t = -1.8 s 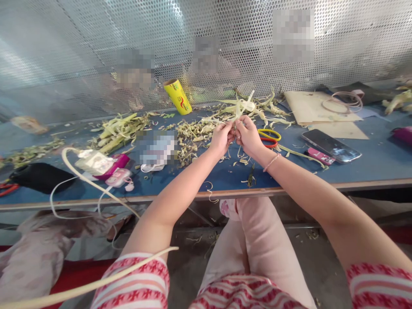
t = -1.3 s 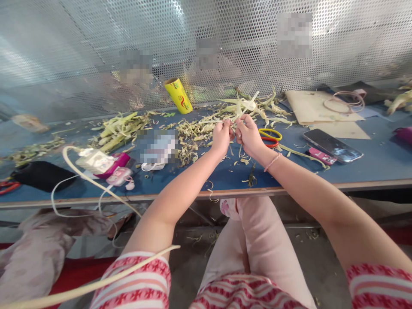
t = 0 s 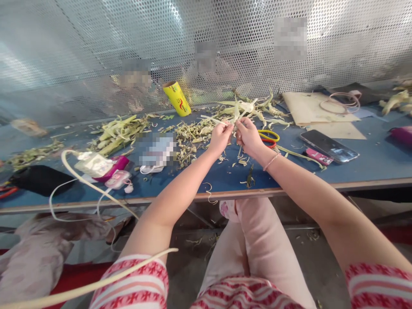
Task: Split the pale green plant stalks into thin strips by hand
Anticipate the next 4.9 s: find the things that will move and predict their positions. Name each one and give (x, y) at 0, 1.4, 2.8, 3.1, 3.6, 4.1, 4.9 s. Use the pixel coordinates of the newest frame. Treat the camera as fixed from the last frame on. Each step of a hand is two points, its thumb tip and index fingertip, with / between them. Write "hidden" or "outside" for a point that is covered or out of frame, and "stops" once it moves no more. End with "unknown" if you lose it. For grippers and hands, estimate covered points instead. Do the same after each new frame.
left hand: (236, 121)/(231, 129) (231, 123)/(229, 126) (234, 129)/(232, 136) (227, 129)/(226, 135) (234, 137)/(234, 140) (236, 125)/(233, 133) (240, 127)/(235, 132)
right hand: (234, 118)/(239, 125) (238, 126)/(238, 128) (236, 126)/(236, 128) (237, 126)/(238, 123) (236, 126)/(235, 125) (235, 128)/(235, 129) (235, 123)/(232, 122)

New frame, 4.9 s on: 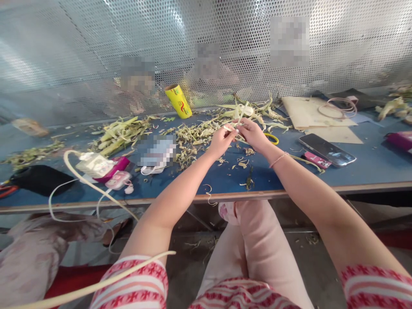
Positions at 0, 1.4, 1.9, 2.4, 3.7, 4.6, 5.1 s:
left hand: (239, 129)/(235, 135) (235, 125)/(231, 132) (238, 127)/(233, 136) (236, 126)/(233, 135) (226, 120)/(225, 127) (233, 125)/(231, 134) (235, 124)/(233, 132)
right hand: (235, 126)/(232, 125) (238, 127)/(233, 129) (232, 123)/(236, 132) (235, 123)/(238, 130) (245, 116)/(234, 119) (234, 125)/(235, 120) (235, 125)/(235, 120)

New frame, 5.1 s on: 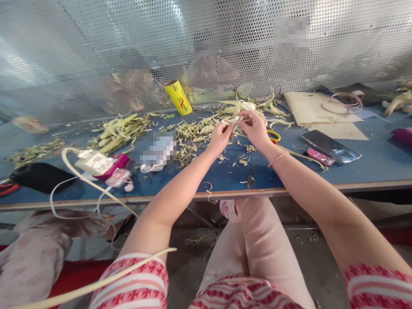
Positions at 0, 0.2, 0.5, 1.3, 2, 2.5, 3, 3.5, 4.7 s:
left hand: (236, 121)/(234, 129) (236, 121)/(233, 130) (234, 121)/(232, 128) (231, 132)/(232, 129) (235, 124)/(230, 126) (237, 129)/(232, 126) (237, 132)/(232, 120) (237, 126)/(235, 121) (228, 120)/(226, 127)
right hand: (236, 121)/(236, 116) (234, 124)/(236, 120) (232, 125)/(236, 123) (240, 119)/(242, 118) (238, 121)/(240, 119) (240, 121)/(237, 121) (243, 122)/(238, 112) (244, 129)/(234, 117) (234, 121)/(233, 129)

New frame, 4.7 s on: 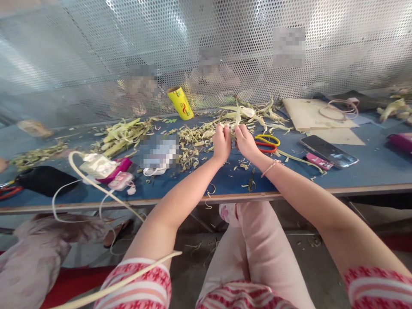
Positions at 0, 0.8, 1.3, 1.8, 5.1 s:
pale green plant stalk: (232, 127) (220, 124) (227, 125) (226, 126) (218, 123)
left hand: (230, 125)/(227, 132) (225, 121)/(226, 125) (231, 123)/(230, 130) (230, 124)/(228, 131) (220, 119)/(226, 128)
right hand: (235, 126)/(234, 133) (242, 118)/(240, 122) (256, 110)/(257, 119) (242, 120)/(236, 129) (243, 120)/(244, 127)

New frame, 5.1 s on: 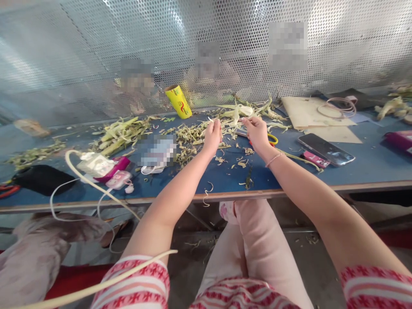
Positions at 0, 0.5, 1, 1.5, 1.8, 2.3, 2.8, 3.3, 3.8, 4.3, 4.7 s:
pale green plant stalk: (215, 121) (234, 125) (235, 128) (233, 125) (234, 124) (231, 125) (234, 125) (233, 127) (235, 128) (237, 133) (237, 138)
left hand: (218, 118)/(224, 127) (233, 122)/(233, 131) (236, 130)/(236, 130) (234, 120)/(232, 132) (236, 122)/(235, 129) (229, 118)/(228, 128) (234, 121)/(234, 127) (228, 121)/(231, 128) (237, 131)/(238, 128) (240, 135)/(240, 136) (239, 139)/(233, 144)
right hand: (240, 118)/(242, 125) (237, 125)/(239, 130) (237, 124)/(240, 132) (233, 126)/(239, 131) (235, 121)/(242, 129) (233, 124)/(239, 130) (237, 120)/(244, 127) (236, 118)/(242, 127) (236, 122)/(245, 131) (235, 127)/(244, 133) (233, 125)/(241, 133)

